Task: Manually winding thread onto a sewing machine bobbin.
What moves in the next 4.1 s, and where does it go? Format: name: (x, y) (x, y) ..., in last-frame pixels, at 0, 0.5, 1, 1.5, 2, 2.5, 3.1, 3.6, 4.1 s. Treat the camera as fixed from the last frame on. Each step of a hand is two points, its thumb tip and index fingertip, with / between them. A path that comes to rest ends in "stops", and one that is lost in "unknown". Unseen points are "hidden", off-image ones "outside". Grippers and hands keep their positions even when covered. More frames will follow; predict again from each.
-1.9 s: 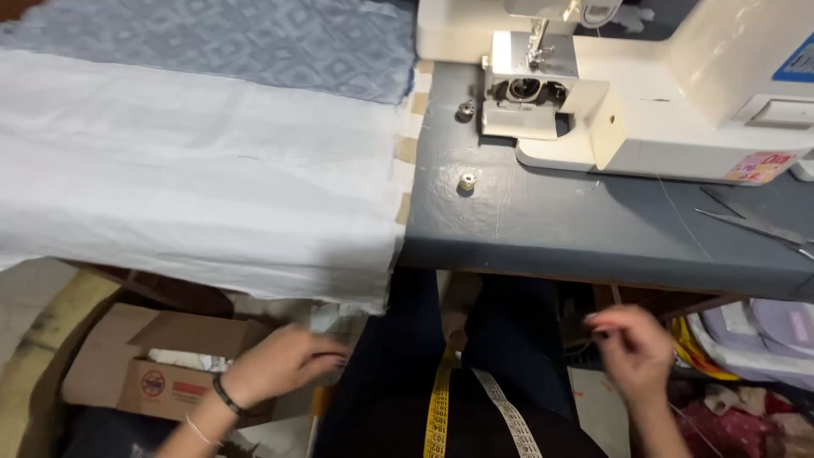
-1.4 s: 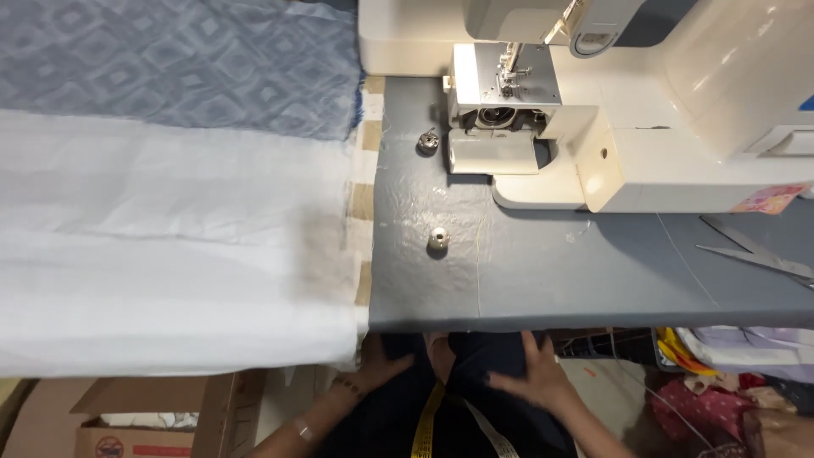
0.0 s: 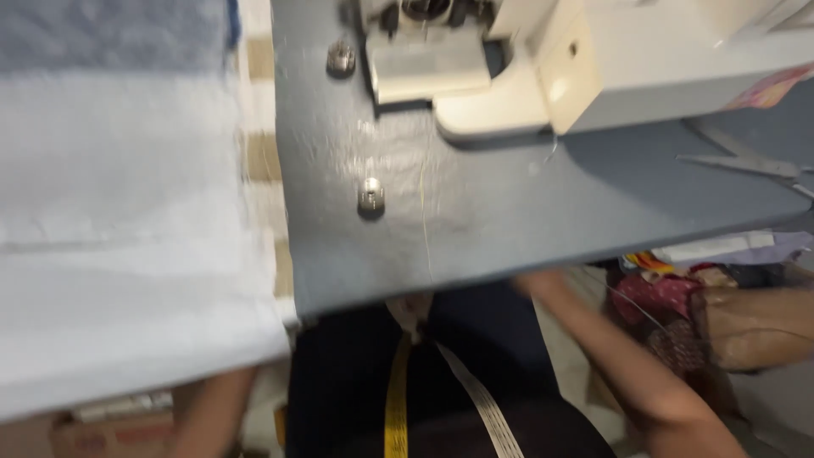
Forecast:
left hand: (351, 318)/(350, 310) (313, 364)/(302, 390) (379, 333)/(383, 316) (365, 333)/(355, 345) (353, 303)/(343, 276) (343, 432)/(303, 373) (378, 293)/(358, 272) outside (369, 224)/(379, 238)
right hand: (469, 337)/(458, 318) (498, 294)/(496, 301) (498, 290)/(509, 251) (555, 328)/(549, 319) (484, 321)/(476, 293) (354, 342)/(328, 330) (380, 290)/(385, 298) (508, 439)/(502, 410) (542, 192)/(574, 78)

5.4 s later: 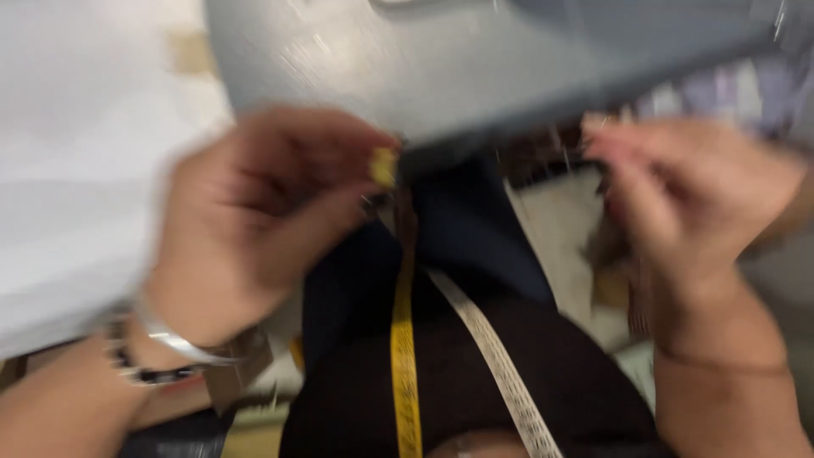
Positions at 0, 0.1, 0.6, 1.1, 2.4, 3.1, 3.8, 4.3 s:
metal bobbin with yellow thread: (384, 167) (391, 180) (406, 257) (468, 210) (492, 208) (503, 211) (510, 210) (509, 200)
thin pale sewing thread: hidden (637, 105) (621, 139) (475, 163) (484, 146) (492, 141) stops
left hand: (374, 193)/(380, 147) (389, 207)/(385, 163) (398, 279)/(401, 240) (467, 214)/(463, 183) (487, 221)/(473, 194) (499, 223)/(464, 214) (501, 219)/(466, 215) (501, 211)/(467, 208)
right hand: (604, 138)/(604, 122) (641, 155)/(635, 144) (639, 226)/(627, 207) (494, 229)/(485, 224) (502, 191)/(500, 189) (511, 179)/(509, 180) (513, 176)/(508, 175) (521, 215)/(514, 209)

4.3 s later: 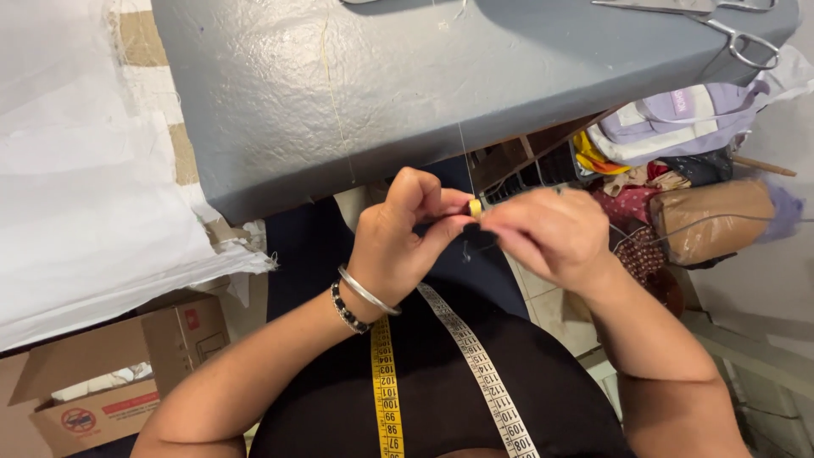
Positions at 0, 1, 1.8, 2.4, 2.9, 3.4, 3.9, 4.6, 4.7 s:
metal bobbin with yellow thread: (476, 207) (483, 213) (497, 224) (492, 225) (489, 216) (492, 230) (486, 223) (485, 210) (491, 212)
thin pale sewing thread: (464, 150) (467, 147) (480, 147) (477, 145) (476, 147) (476, 150) (473, 149) (477, 167) (480, 164)
left hand: (468, 218)/(435, 214) (474, 220)/(439, 217) (489, 233)/(455, 231) (484, 230)/(449, 226) (480, 225)/(445, 221) (485, 234)/(449, 227) (480, 231)/(440, 223) (481, 214)/(448, 207) (485, 219)/(454, 215)
right hand: (488, 223)/(481, 216) (489, 237)/(486, 238) (501, 197)/(495, 194) (496, 208)/(494, 209) (489, 233)/(490, 235) (496, 210)/(493, 210) (492, 215)/(489, 214) (500, 262)/(495, 257) (502, 245)/(497, 238)

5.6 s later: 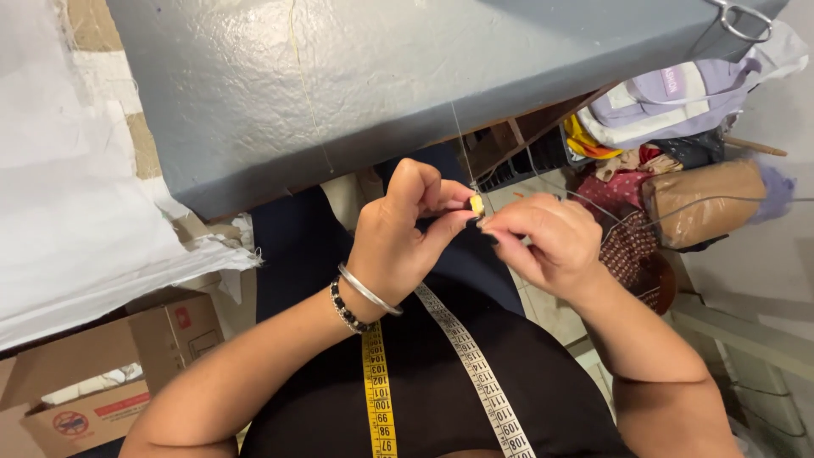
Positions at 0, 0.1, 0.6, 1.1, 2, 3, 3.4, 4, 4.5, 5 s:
metal bobbin with yellow thread: (477, 204) (480, 205) (483, 216) (471, 210) (464, 213) (439, 203) (409, 203) (399, 204) (385, 181) (382, 160)
thin pale sewing thread: (462, 142) (465, 141) (467, 141) (446, 130) (439, 120) (423, 121) (401, 118) (386, 102) (366, 64) (362, 37)
left hand: (470, 212)/(435, 206) (473, 216)/(439, 210) (477, 225)/(438, 212) (462, 210)/(426, 182) (451, 204)/(424, 178) (422, 209)/(428, 183) (402, 211)/(406, 194) (375, 220)/(375, 166) (389, 205)/(379, 169) (374, 172)/(369, 138)
right hand: (488, 226)/(485, 223) (491, 208)/(486, 206) (497, 191)/(499, 180) (467, 221)/(464, 180) (452, 222)/(461, 193) (444, 195)/(427, 194) (415, 199)/(408, 190) (400, 207)/(389, 185) (399, 193)/(391, 148) (395, 166)/(388, 151)

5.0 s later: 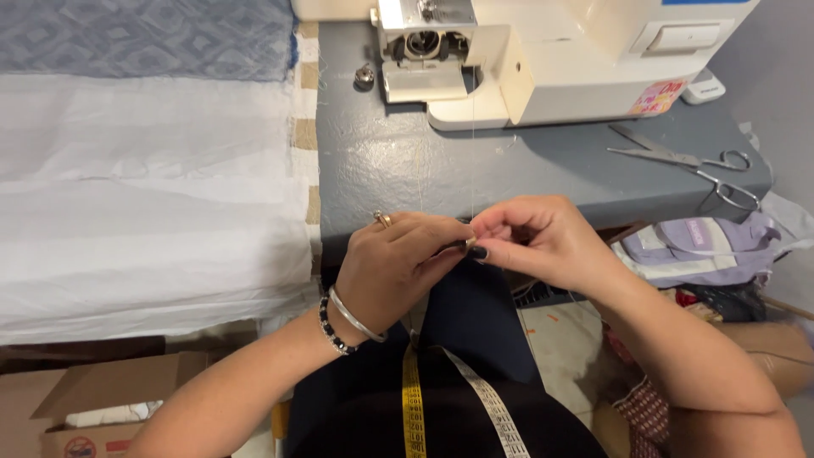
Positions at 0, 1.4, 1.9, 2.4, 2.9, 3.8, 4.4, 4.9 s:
metal bobbin with yellow thread: (469, 243) (468, 179) (467, 159) (470, 149) (475, 243) (470, 255) (475, 245) (471, 245)
thin pale sewing thread: (472, 172) (471, 118) (474, 108) (474, 131) (475, 154) (474, 182) (477, 177) (472, 174)
left hand: (464, 249)/(468, 227) (474, 191)/(460, 177) (470, 170)/(480, 140) (468, 147)/(458, 147) (475, 257)/(473, 229) (470, 268)/(465, 252) (474, 259)/(469, 222) (471, 258)/(471, 240)
right hand: (475, 250)/(472, 239) (473, 191)/(469, 167) (475, 153)/(463, 161) (466, 161)/(464, 130) (478, 265)/(478, 223) (470, 260)/(467, 246) (475, 255)/(471, 242) (480, 277)/(479, 230)

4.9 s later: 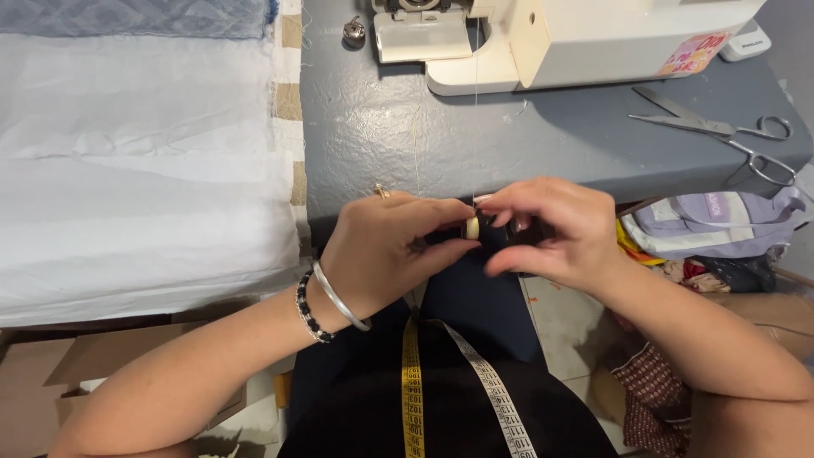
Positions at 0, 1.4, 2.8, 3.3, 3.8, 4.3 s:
left hand: (471, 242)/(472, 221) (466, 234)/(453, 220) (473, 252)/(461, 229) (483, 227)/(478, 219) (485, 244)/(475, 227) (483, 228)/(486, 200)
right hand: (481, 261)/(482, 209) (466, 225)/(453, 227) (475, 237)/(475, 217) (488, 238)/(484, 231) (485, 234)/(482, 217) (491, 225)/(480, 223)

